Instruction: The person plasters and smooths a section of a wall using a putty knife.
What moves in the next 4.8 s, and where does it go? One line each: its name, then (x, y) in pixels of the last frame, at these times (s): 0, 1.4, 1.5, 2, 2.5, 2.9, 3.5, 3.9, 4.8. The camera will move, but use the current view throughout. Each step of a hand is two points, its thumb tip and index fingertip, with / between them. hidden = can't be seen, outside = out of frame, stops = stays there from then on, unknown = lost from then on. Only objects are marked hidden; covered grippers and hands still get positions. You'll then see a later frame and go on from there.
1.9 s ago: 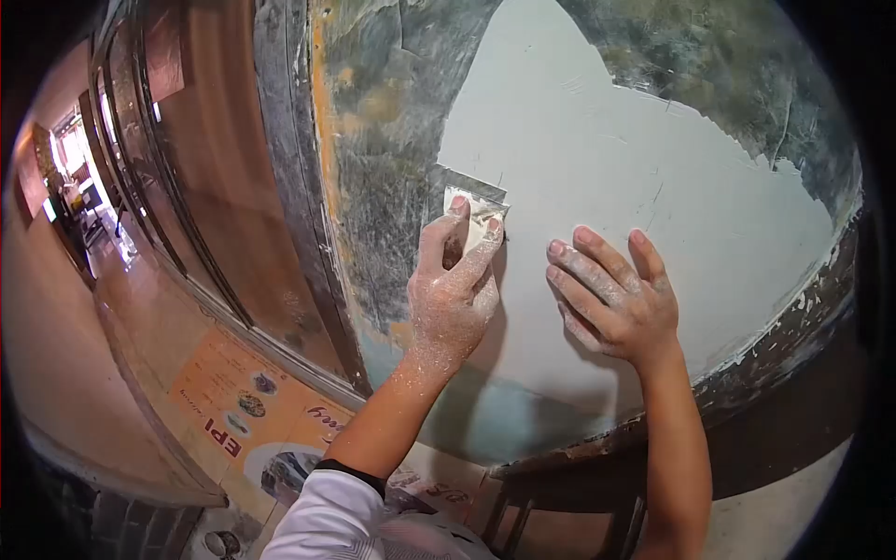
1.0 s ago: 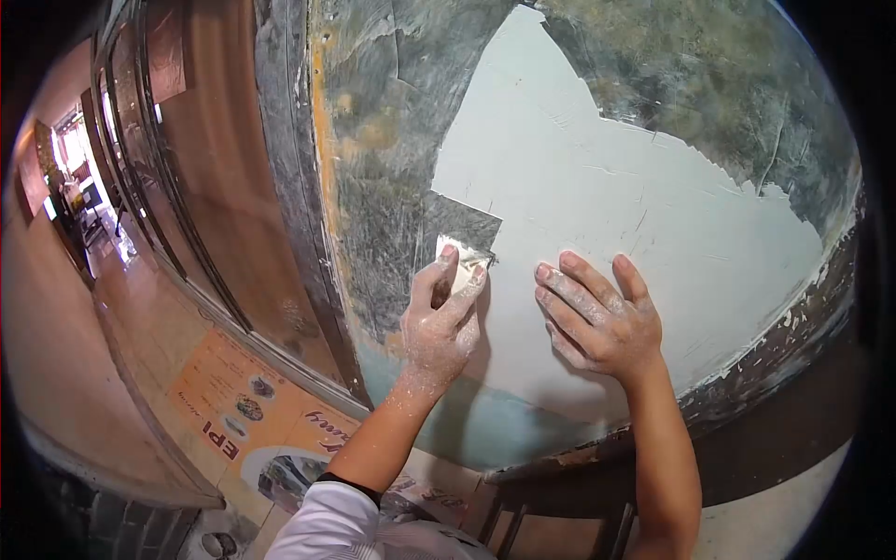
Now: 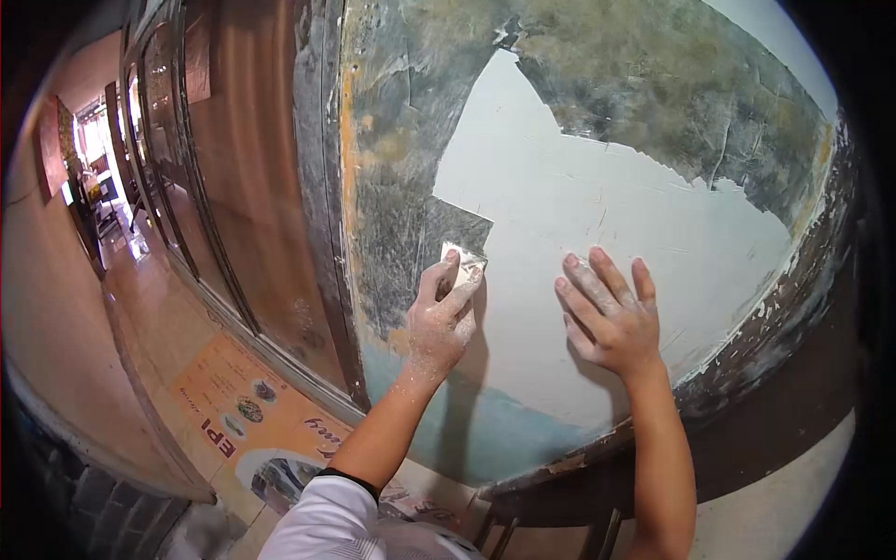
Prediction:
putty knife with yellow handle: (459, 276) (461, 285) (463, 281) (477, 248) (424, 323) (409, 361) stops
left hand: (462, 297)/(479, 273) (465, 299)/(479, 283) (468, 296)/(482, 280) (477, 265)/(494, 249) (434, 337)/(441, 322) (415, 374)/(419, 362) stops
right hand: (577, 315)/(564, 282) (570, 304)/(560, 280) (571, 305)/(560, 281) (569, 308)/(561, 280) (574, 306)/(562, 281) (576, 306)/(564, 275) (579, 300)/(567, 271) (583, 299)/(571, 269) (503, 327)/(512, 289)

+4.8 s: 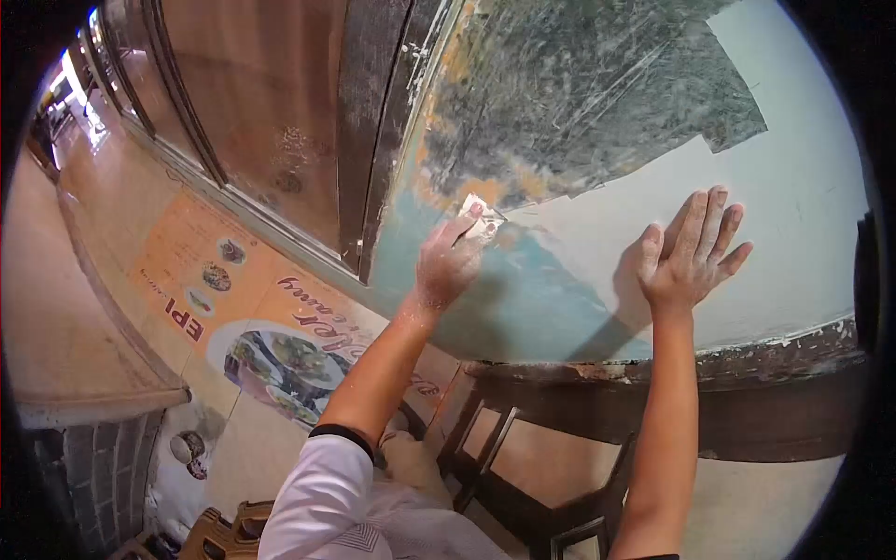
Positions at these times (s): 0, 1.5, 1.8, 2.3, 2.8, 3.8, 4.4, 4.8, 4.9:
putty knife with yellow handle: (473, 227) (526, 210) (562, 199) (624, 165) (708, 124) (700, 322) hidden hidden hidden
left hand: (474, 243)/(492, 230) (524, 229)/(544, 215) (553, 231)/(577, 210) (616, 191)/(644, 176) (700, 166)/(730, 146) (697, 316)/(718, 272) unknown
right hand: (656, 223)/(699, 186) (658, 224)/(699, 188) (657, 226)/(697, 190) (650, 225)/(681, 192) (651, 225)/(674, 190) (685, 343)/(717, 293) unknown

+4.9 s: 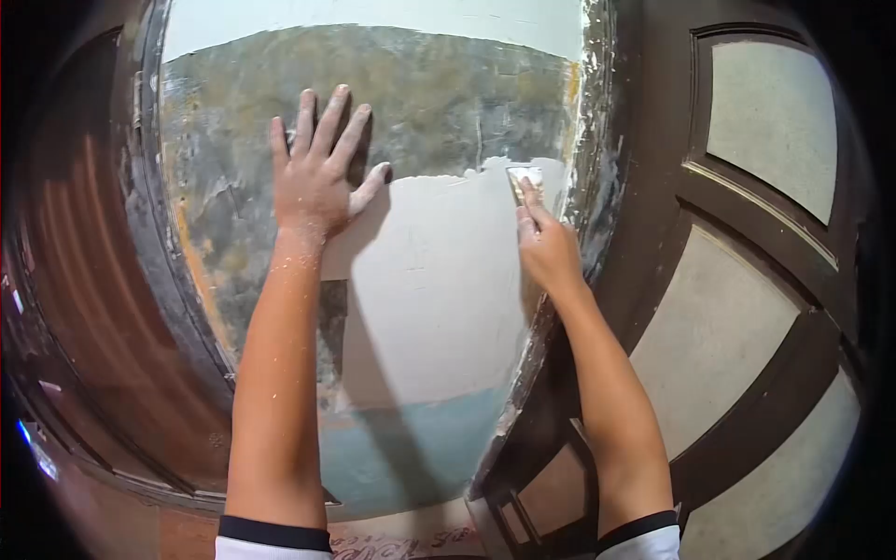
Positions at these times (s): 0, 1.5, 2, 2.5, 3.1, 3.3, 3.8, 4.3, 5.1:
putty knife with yellow handle: (529, 193) (524, 183) (520, 181) (522, 186) (523, 186) (518, 184) (516, 175) (522, 189) (511, 186)
right hand: (523, 211)/(523, 180) (522, 206)/(512, 176) (521, 207)/(511, 172) (522, 210)/(510, 183) (526, 217)/(513, 181) (520, 210)/(508, 173) (516, 204)/(505, 167) (523, 218)/(509, 179) (512, 212)/(502, 179)

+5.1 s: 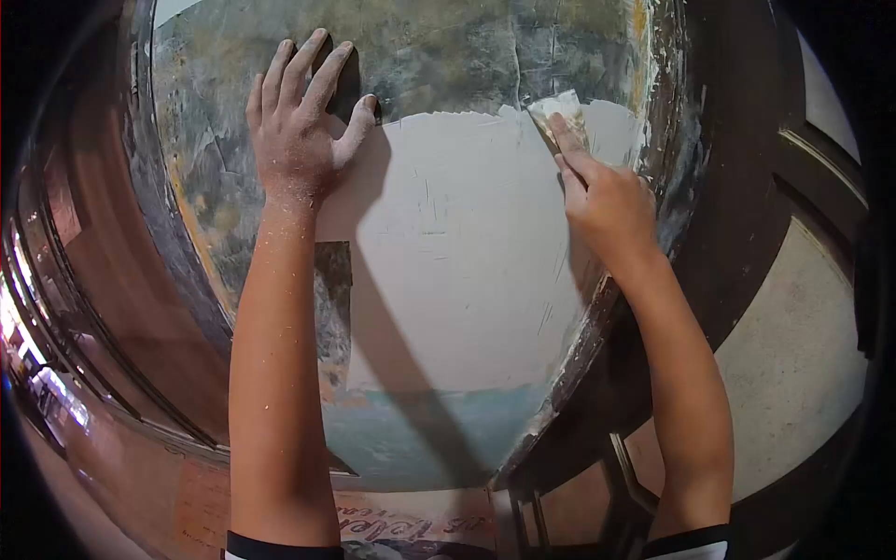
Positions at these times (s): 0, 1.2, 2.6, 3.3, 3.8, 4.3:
putty knife with yellow handle: (564, 133) (564, 145) (549, 136) (544, 142) (543, 149) (541, 126)
right hand: (566, 168)/(553, 124) (565, 182)/(549, 132) (556, 184)/(534, 135) (549, 184)/(531, 135) (542, 189)/(526, 140) (540, 169)/(531, 122)

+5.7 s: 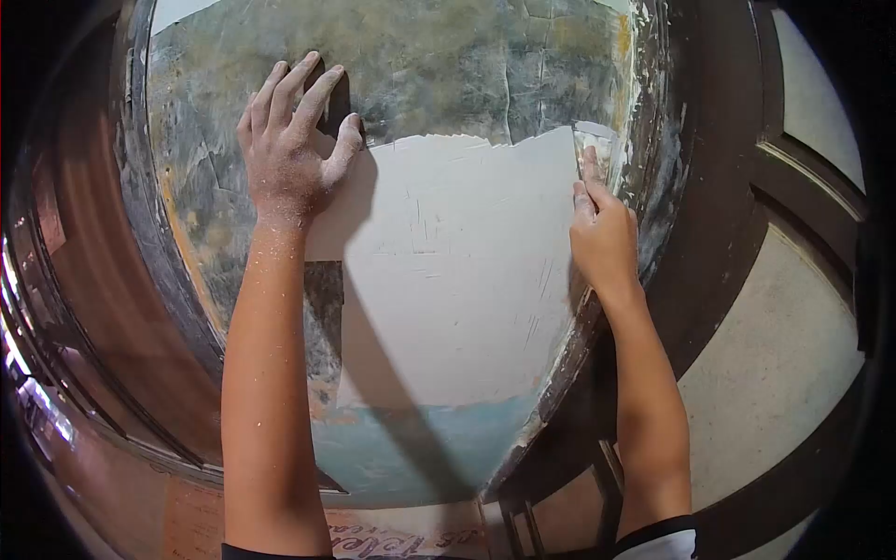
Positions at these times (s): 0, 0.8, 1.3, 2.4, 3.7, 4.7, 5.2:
putty knife with yellow handle: (594, 162) (596, 163) (594, 171) (597, 175) (573, 203) (577, 192) (577, 185)
right hand: (583, 190)/(576, 178) (582, 186)/(580, 159) (578, 190)/(576, 171) (591, 199)/(593, 159) (558, 221)/(565, 187) (560, 210)/(562, 200) (561, 205)/(561, 183)

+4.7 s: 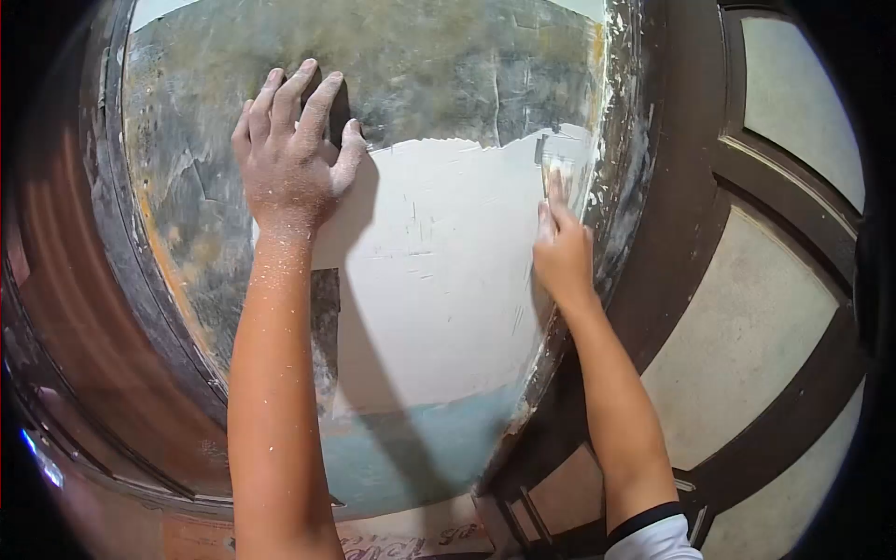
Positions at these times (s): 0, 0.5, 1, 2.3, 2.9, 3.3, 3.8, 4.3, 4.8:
putty knife with yellow handle: (557, 188) (557, 182) (564, 147) (553, 194) (549, 168) (547, 156) (545, 189) (544, 193) (539, 169)
right hand: (544, 205)/(543, 196) (544, 201)/(542, 181) (550, 178)/(547, 164) (543, 219)/(547, 184) (544, 202)/(543, 164) (538, 182)/(541, 155) (537, 211)/(538, 196) (534, 215)/(535, 197) (531, 199)/(531, 185)

